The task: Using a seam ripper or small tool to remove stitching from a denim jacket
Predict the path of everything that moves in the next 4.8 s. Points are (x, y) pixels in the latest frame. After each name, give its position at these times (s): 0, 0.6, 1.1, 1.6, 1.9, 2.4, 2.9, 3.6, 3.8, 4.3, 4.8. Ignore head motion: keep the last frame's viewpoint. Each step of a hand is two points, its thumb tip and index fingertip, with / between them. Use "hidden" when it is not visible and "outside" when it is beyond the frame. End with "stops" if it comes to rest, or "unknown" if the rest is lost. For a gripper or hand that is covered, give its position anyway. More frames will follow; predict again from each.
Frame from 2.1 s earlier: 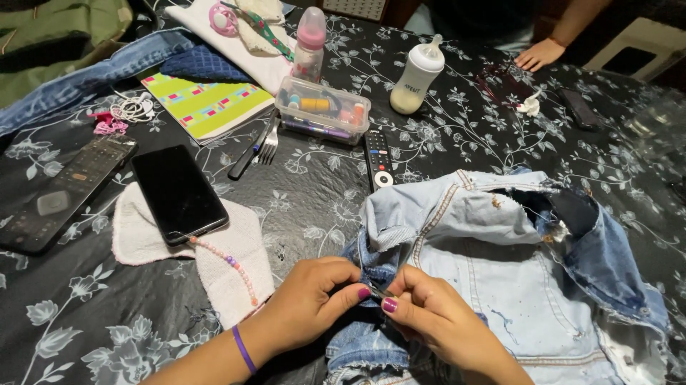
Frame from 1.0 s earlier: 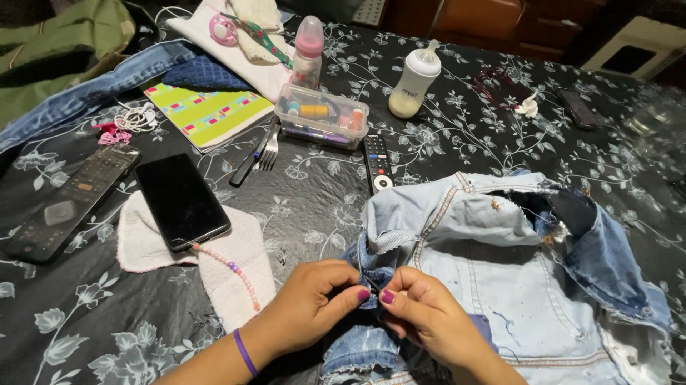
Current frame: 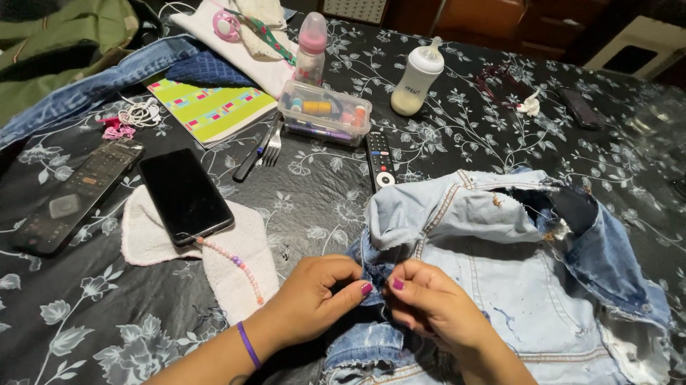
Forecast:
left hand: (369, 285)/(355, 294) (370, 285)/(353, 294) (370, 284)/(354, 292) (371, 289)/(357, 296) (370, 286)/(352, 297) (367, 287)/(350, 298) (362, 283)/(344, 296) (367, 286)/(346, 298) (369, 289)/(348, 300) (366, 290)/(351, 301) (376, 311)/(362, 316)
right hand: (394, 281)/(395, 289) (390, 284)/(393, 294) (390, 282)/(393, 294) (385, 286)/(387, 294) (388, 284)/(391, 294) (385, 278)/(395, 305) (385, 282)/(389, 299) (384, 281)/(396, 305) (380, 280)/(396, 309) (382, 283)/(402, 312) (383, 280)/(396, 318)

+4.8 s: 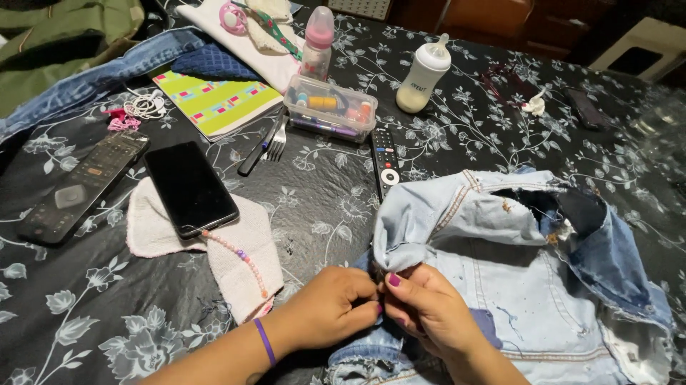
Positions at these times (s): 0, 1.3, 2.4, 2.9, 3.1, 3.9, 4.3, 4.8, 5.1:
light blue denim jacket: (502, 271) (528, 295) (520, 285) (506, 286) (505, 284) (499, 279) stops
small yellow-handled thread snips: (384, 277) (411, 200) (418, 234) (379, 280) (373, 278) stops
left hand: (381, 307)/(366, 312) (362, 259)/(326, 281) (352, 274)/(371, 251) (355, 284)/(372, 246) (359, 287)/(373, 248) (358, 290)/(378, 252) stops
right hand: (388, 276)/(401, 314) (365, 215)/(406, 217) (385, 243)/(416, 249) (389, 271)/(393, 304) (384, 275)/(392, 306) (376, 273)/(386, 303) (374, 274)/(381, 296) (377, 274)/(376, 297) (378, 274)/(372, 297)

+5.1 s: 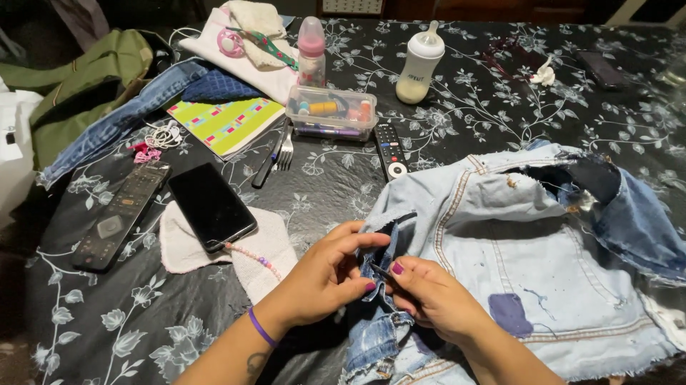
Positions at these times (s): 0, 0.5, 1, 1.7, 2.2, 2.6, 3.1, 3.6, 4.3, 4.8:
left hand: (372, 283)/(387, 243) (371, 285)/(389, 247) (376, 287)/(391, 249) (371, 288)/(388, 243) (372, 290)/(391, 250) (376, 292)/(393, 251) (371, 291)/(389, 248) (376, 293)/(394, 249) stops

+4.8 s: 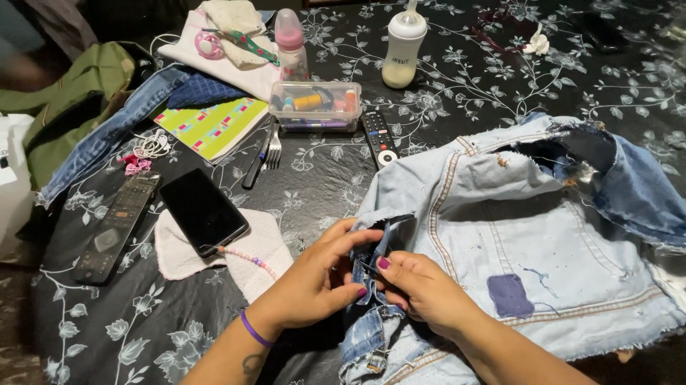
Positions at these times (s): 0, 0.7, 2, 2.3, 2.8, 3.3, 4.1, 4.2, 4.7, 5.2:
left hand: (366, 287)/(382, 237) (368, 292)/(384, 241) (361, 279)/(372, 237) (343, 252)/(352, 236) (345, 263)/(356, 241) (359, 271)/(374, 244) (364, 273)/(378, 241) (364, 272)/(377, 240) (368, 275)/(379, 239) (365, 273)/(371, 231)
right hand: (380, 260)/(380, 285) (377, 262)/(384, 282) (379, 262)/(380, 287) (378, 265)/(380, 291) (378, 267)/(381, 287) (381, 260)/(380, 282) (378, 259)/(391, 283) stops

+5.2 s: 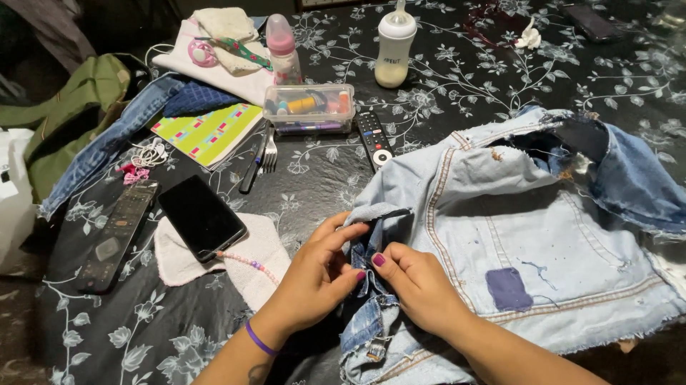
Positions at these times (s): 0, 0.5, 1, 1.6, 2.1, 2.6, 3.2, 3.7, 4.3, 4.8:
small yellow-handled thread snips: (371, 265) (370, 267) (387, 254) (430, 222) (426, 226) (400, 252) (376, 267) stops
left hand: (362, 272)/(367, 231) (363, 281)/(370, 229) (361, 283)/(366, 226) (365, 284)/(350, 251) (366, 292)/(379, 263) (349, 264)/(367, 246) (369, 274)/(378, 245) (367, 273)/(377, 244) (371, 281)/(383, 253) (367, 281)/(380, 244)
right hand: (376, 257)/(393, 280) (374, 258)/(388, 280) (390, 243)/(397, 269) (383, 239)/(420, 230) (389, 240)/(419, 232) (402, 242)/(402, 262) (382, 261)/(399, 290) (382, 263)/(397, 287) (374, 265)/(391, 291) (380, 264)/(394, 286)

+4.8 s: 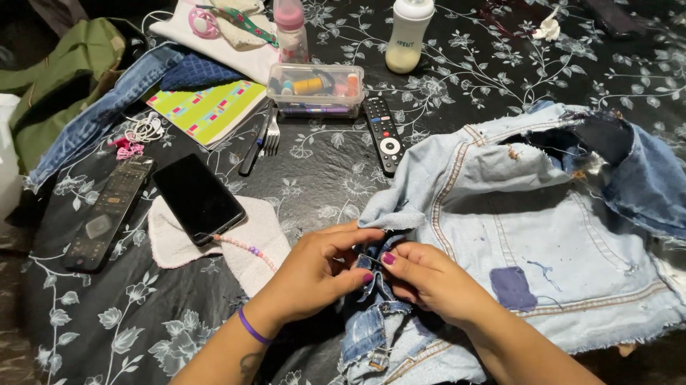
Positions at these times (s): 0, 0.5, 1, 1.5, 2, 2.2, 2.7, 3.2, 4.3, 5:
small yellow-handled thread snips: (377, 262) (377, 262) (411, 266) (410, 265) (413, 269) (434, 264) (413, 280) (415, 280) (399, 279) (389, 202)
left hand: (371, 274)/(387, 237) (371, 273)/(387, 236) (367, 269)/(368, 224) (368, 264)/(350, 242) (375, 270)/(355, 252) (372, 269)/(354, 251) (371, 271)/(357, 253) (373, 270)/(357, 253) (376, 277)/(370, 247) (356, 247)/(358, 229)
right hand: (384, 257)/(397, 279) (384, 258)/(397, 275) (377, 273)/(400, 265) (381, 252)/(393, 249) (389, 253)/(404, 257) (405, 246)/(426, 253) (377, 260)/(404, 267) (389, 260)/(412, 270) (376, 258)/(382, 259) (359, 224)/(383, 211)

